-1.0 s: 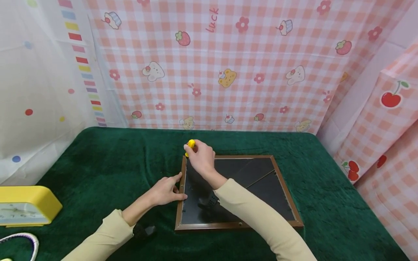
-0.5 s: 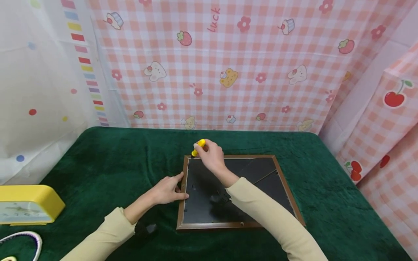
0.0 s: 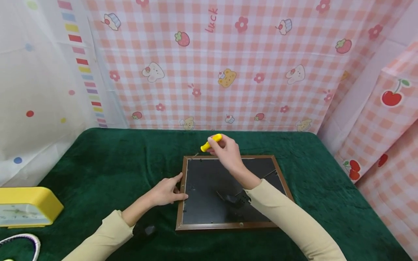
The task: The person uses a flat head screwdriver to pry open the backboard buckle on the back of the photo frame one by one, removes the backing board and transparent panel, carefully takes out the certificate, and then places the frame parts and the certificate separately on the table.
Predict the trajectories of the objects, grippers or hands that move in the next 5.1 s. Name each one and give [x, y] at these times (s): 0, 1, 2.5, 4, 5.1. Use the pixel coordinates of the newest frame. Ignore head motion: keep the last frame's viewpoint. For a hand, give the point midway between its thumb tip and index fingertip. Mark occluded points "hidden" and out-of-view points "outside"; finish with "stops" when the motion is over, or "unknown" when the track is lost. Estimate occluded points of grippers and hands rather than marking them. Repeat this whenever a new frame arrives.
yellow-handled screwdriver: [204, 148] [209, 199] [205, 203] [179, 194] [244, 163]
left hand: [186, 181] [188, 168] stops
right hand: [207, 139] [216, 189] [211, 195] [175, 194] [246, 153]

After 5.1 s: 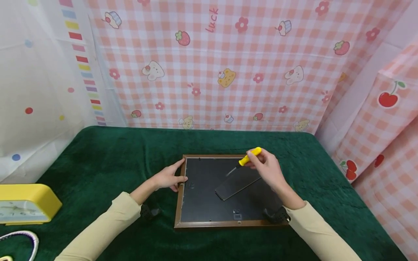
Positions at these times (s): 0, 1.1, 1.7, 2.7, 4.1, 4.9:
yellow-handled screwdriver: [243, 162] [287, 183] [288, 184] [282, 187] [268, 156] [256, 166]
wooden photo frame with black backing: [234, 188] [233, 188] [221, 182] [218, 183] [236, 191] [236, 191]
left hand: [186, 166] [187, 158] [174, 155] [168, 168] [194, 226] [199, 162]
right hand: [245, 152] [284, 171] [285, 172] [278, 171] [260, 145] [259, 154]

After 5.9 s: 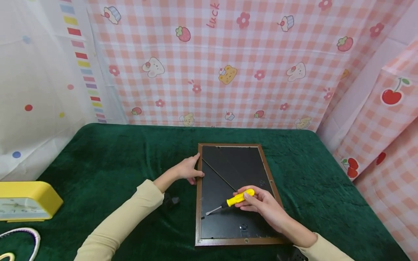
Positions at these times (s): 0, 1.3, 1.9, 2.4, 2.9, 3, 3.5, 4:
yellow-handled screwdriver: [229, 202] [226, 207] [220, 209] [208, 207] [204, 204] [209, 203] [219, 205] [211, 207]
right hand: [238, 190] [235, 196] [226, 201] [206, 201] [201, 199] [208, 194] [220, 200] [211, 201]

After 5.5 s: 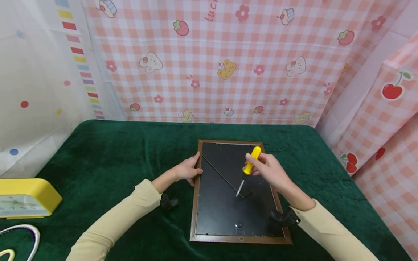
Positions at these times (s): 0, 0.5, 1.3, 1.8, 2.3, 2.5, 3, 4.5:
yellow-handled screwdriver: [248, 170] [275, 178] [260, 166] [273, 175] [293, 207] [294, 212] [292, 217] [280, 164]
wooden photo frame with black backing: [235, 187] [235, 187] [228, 185] [227, 184] [227, 184] [227, 184] [226, 184] [224, 190]
left hand: [201, 159] [200, 160] [189, 163] [186, 143] [186, 144] [186, 144] [185, 144] [163, 201]
right hand: [243, 159] [269, 163] [256, 154] [265, 161] [280, 188] [282, 195] [281, 196] [272, 152]

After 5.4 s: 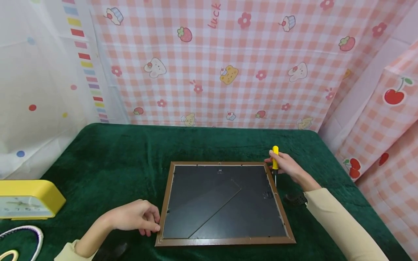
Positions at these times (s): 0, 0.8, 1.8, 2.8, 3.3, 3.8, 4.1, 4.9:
yellow-handled screwdriver: [275, 167] [275, 170] [238, 159] [200, 171] [196, 172] stops
left hand: [160, 222] [157, 225] [176, 163] stops
right hand: [266, 153] [266, 158] [239, 149] [205, 165] [201, 167] stops

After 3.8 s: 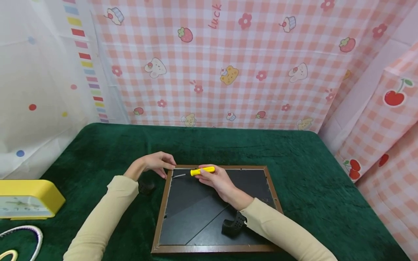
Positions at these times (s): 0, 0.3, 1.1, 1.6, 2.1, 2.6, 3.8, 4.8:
yellow-handled screwdriver: [193, 173] [193, 172] [193, 173] [193, 173] [190, 171] [179, 168] [182, 171] [194, 192]
right hand: [199, 167] [198, 165] [199, 167] [198, 167] [193, 165] [178, 162] [183, 167] [199, 184]

